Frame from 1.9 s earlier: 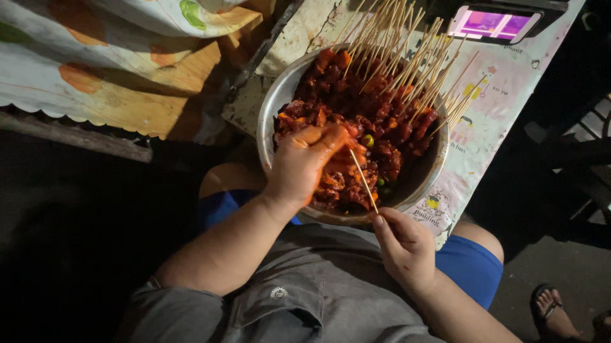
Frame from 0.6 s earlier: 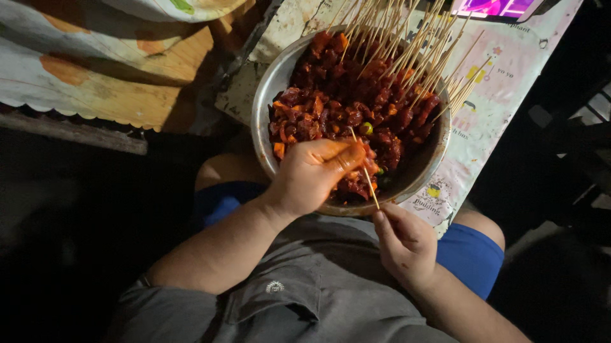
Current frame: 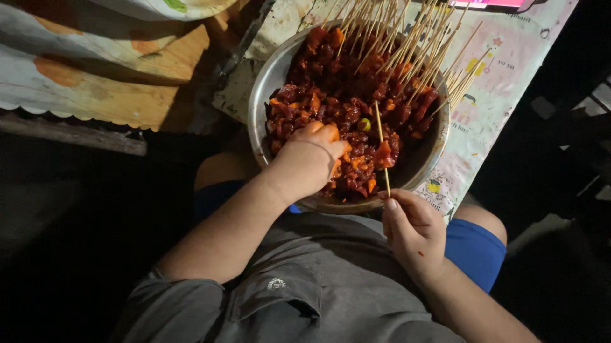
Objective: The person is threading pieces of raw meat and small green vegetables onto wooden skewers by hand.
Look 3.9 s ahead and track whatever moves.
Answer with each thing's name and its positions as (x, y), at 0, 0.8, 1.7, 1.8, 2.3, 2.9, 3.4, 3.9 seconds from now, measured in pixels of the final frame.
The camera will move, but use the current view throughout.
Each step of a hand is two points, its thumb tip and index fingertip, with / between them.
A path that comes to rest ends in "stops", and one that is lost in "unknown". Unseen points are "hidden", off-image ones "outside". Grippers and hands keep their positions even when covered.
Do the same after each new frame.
wooden skewer with meat: (383, 151) (380, 153) (382, 152) (382, 153) (380, 153) (379, 155) (354, 167) (352, 171)
dark red meat strip: hidden hidden hidden hidden hidden (325, 112) (315, 99) (333, 117)
left hand: (334, 160)/(338, 156) (327, 128)/(340, 122) (328, 153)/(328, 151) (333, 142)/(328, 140) (330, 156)/(331, 150) (322, 123)/(339, 116) (322, 107)/(330, 102) (339, 128)/(345, 127)
right hand: (391, 203)/(383, 196) (389, 205)/(382, 198) (391, 204)/(383, 198) (390, 205)/(382, 198) (390, 204)/(381, 198) (388, 206)/(380, 200) (375, 214)/(368, 209) (372, 213)/(367, 209)

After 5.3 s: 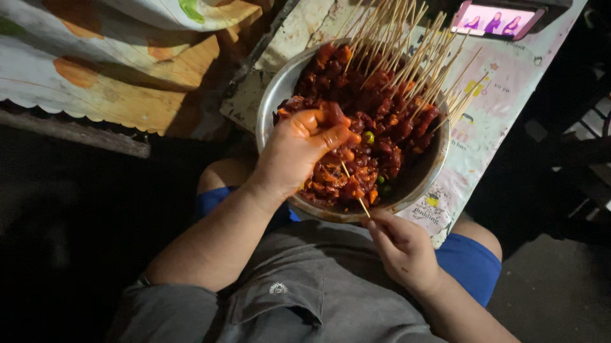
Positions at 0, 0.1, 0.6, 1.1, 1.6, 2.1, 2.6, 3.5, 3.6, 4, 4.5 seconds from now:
wooden skewer with meat: (352, 185) (353, 184) (361, 182) (364, 179) (361, 182) stops
dark red meat strip: (334, 114) (335, 116) (334, 121) (331, 120) (339, 130) (343, 141) (344, 145) (349, 155) (349, 155) (352, 154) (358, 159)
left hand: (341, 128)/(345, 120) (342, 132)/(346, 121) (346, 133)/(352, 127) (342, 127)/(346, 126) (354, 144)/(356, 140) (336, 122)/(353, 128) (340, 137)/(361, 144) (337, 133)/(358, 133) (339, 134)/(361, 136) (340, 136)/(358, 134) (347, 143)/(367, 146)

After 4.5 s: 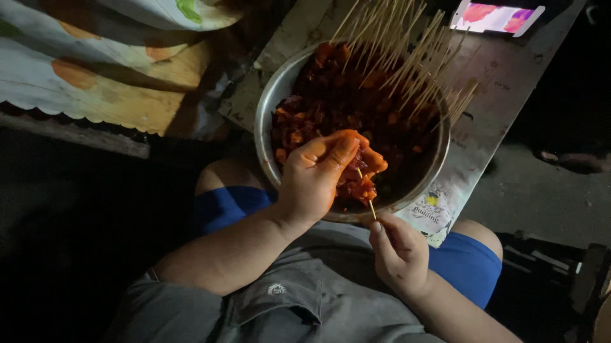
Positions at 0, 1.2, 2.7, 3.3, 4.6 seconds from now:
wooden skewer with meat: (363, 183) (369, 166) (388, 155) (384, 157) (363, 167)
dark red meat strip: (357, 157) (366, 164) (388, 158) (386, 161) hidden
small marinated meat piece: hidden hidden hidden (318, 134) (316, 101)
left hand: (346, 141)/(366, 144) (361, 153)/(368, 124) (338, 166)/(339, 164) (330, 139)/(331, 132) (322, 102)/(328, 97)
right hand: (376, 225)/(370, 218) (377, 219)/(375, 215) (393, 210)/(387, 205) (392, 214)/(385, 209) (378, 217)/(374, 215)

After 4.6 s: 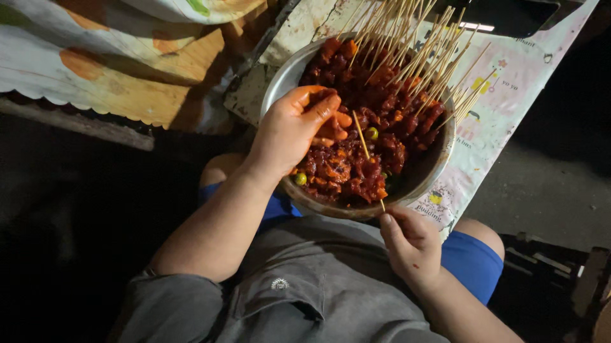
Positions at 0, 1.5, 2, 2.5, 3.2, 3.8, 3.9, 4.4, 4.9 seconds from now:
wooden skewer with meat: (369, 167) (362, 173) (366, 177) (366, 179) (374, 167) (414, 150) stops
small marinated meat piece: (326, 100) (332, 113) (352, 133) (356, 143) (371, 155) hidden hidden hidden hidden
left hand: (331, 101)/(337, 97) (326, 99)/(343, 113) (345, 122)/(363, 127) (354, 136)/(371, 137) (347, 141)/(354, 129) (361, 144)/(358, 136) (369, 149)/(359, 149) (377, 157)/(365, 151) (368, 160)/(361, 156)
right hand: (384, 217)/(380, 215) (382, 221)/(378, 213) (382, 223)/(378, 215) (381, 227)/(378, 219) (388, 219)/(384, 214) (413, 212)/(406, 205) (418, 213)/(410, 204) stops

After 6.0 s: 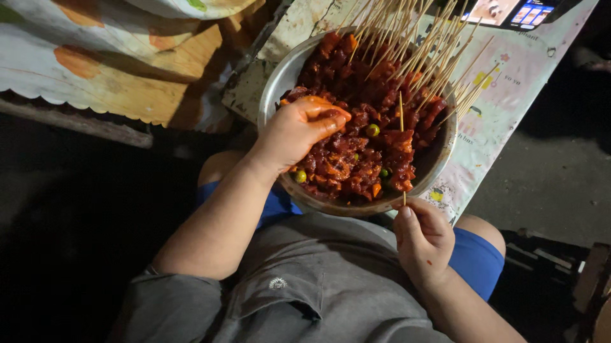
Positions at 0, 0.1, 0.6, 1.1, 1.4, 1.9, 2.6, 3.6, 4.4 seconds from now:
wooden skewer with meat: (402, 151) (400, 151) (403, 150) (405, 151) (401, 151) (399, 152) (394, 153) (364, 169) (362, 170)
marinated meat chunk: hidden hidden hidden hidden hidden hidden hidden (341, 105) (328, 115)
left hand: (340, 121)/(347, 114) (336, 118)/(345, 111) (353, 190)/(358, 188) (354, 151)/(345, 150) (335, 145)/(331, 136) (312, 159)/(315, 155) (341, 155)/(329, 152) (330, 98)/(344, 97) (337, 112)/(341, 107)
right hand: (406, 211)/(399, 205) (405, 211)/(399, 205) (406, 211)/(399, 205) (409, 213)/(401, 206) (406, 212)/(400, 205) (405, 212)/(398, 207) (401, 214)/(394, 208) (385, 218)/(378, 213) (385, 219)/(382, 212)

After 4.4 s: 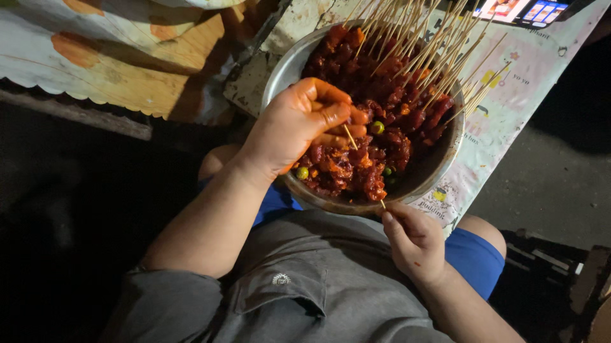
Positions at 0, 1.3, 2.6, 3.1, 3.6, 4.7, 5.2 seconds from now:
wooden skewer with meat: (366, 167) (374, 155) (377, 157) (374, 167) (359, 37) (335, 42) (335, 42)
marinated meat chunk: (334, 110) (364, 121) (366, 122) hidden hidden hidden hidden
left hand: (344, 107)/(348, 102) (380, 163)/(389, 157) (388, 179)/(393, 158) (362, 147)/(366, 137) (338, 55)/(327, 48) (337, 162)/(335, 94) (342, 158)/(340, 93)
right hand: (388, 217)/(385, 210) (392, 216)/(386, 210) (391, 214)/(385, 211) (408, 218)/(378, 211) (552, 331)/(514, 278) (539, 315)/(524, 288) (481, 119)/(478, 124)

